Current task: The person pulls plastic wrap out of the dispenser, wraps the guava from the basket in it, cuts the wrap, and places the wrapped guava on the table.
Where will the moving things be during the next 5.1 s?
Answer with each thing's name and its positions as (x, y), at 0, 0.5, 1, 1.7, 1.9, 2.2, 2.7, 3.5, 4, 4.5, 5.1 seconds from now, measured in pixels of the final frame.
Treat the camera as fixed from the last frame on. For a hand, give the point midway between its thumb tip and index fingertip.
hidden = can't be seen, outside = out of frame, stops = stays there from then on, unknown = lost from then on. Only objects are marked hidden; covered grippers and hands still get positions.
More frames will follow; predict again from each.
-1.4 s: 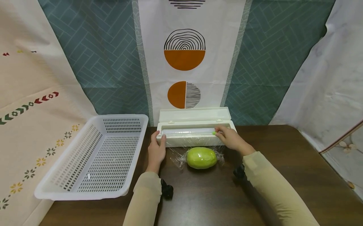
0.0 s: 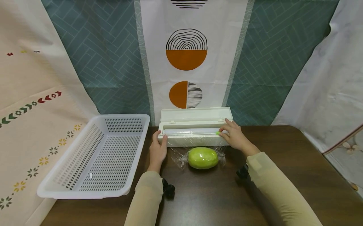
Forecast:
small green slide cutter: (218, 133) (219, 133) (220, 133) (222, 134) (224, 133) (225, 133) (226, 133) (230, 133) stops
right hand: (219, 134) (219, 134) (221, 134) (224, 134) (225, 134) (227, 134) (227, 134) (230, 134) stops

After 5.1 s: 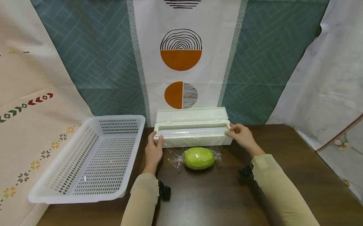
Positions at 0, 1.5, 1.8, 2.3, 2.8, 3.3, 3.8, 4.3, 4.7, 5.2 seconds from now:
clear plastic wrap sheet: (195, 154) (195, 154) (195, 154) (195, 154) (195, 154) (196, 153) (197, 153) (197, 155) (198, 157) (199, 161)
left hand: (156, 134) (157, 134) (156, 134) (154, 139) (163, 143) (167, 139) (171, 139) (167, 142) (166, 149) (165, 158)
right hand: (227, 132) (229, 131) (230, 131) (231, 138) (224, 138) (223, 135) (222, 135) (226, 138) (229, 146) (231, 155)

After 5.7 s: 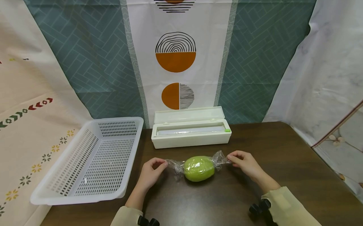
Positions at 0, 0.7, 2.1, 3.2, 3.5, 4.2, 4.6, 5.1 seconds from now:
green guava: (199, 169) (218, 185) (204, 177) (202, 169) (203, 167) (202, 160) (198, 157) (196, 155)
clear plastic wrap sheet: (198, 167) (218, 188) (198, 180) (201, 169) (203, 167) (204, 160) (200, 156) (198, 154)
left hand: (165, 163) (189, 167) (192, 166) (199, 167) (200, 167) (202, 162) (197, 157) (194, 155)
right hand: (226, 157) (227, 154) (204, 171) (202, 162) (205, 159) (212, 161) (209, 156) (209, 154)

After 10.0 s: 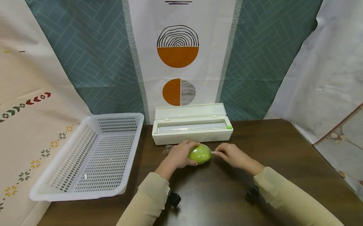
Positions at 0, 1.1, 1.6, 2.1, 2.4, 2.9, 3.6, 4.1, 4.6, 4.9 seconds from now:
clear plastic wrap sheet: (199, 153) (199, 153) (199, 153) (199, 153) (199, 153) (197, 154) (194, 153) (191, 153) stops
left hand: (197, 154) (197, 154) (197, 154) (197, 154) (198, 154) (197, 153) (187, 153) (180, 154) stops
right hand: (213, 155) (214, 153) (213, 154) (213, 155) (214, 155) (203, 151) (196, 154) (195, 154) (192, 156) (192, 155)

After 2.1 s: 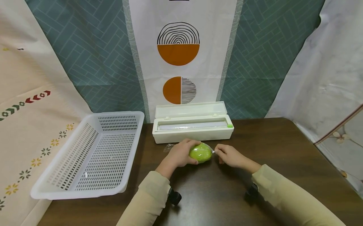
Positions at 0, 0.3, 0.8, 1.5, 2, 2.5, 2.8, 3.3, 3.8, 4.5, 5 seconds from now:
clear plastic wrap sheet: (200, 152) (200, 152) (198, 152) (195, 152) (191, 152) stops
left hand: (198, 153) (198, 153) (198, 152) (187, 152) (181, 152) stops
right hand: (214, 153) (214, 154) (203, 150) (197, 153) (195, 153) (192, 155) stops

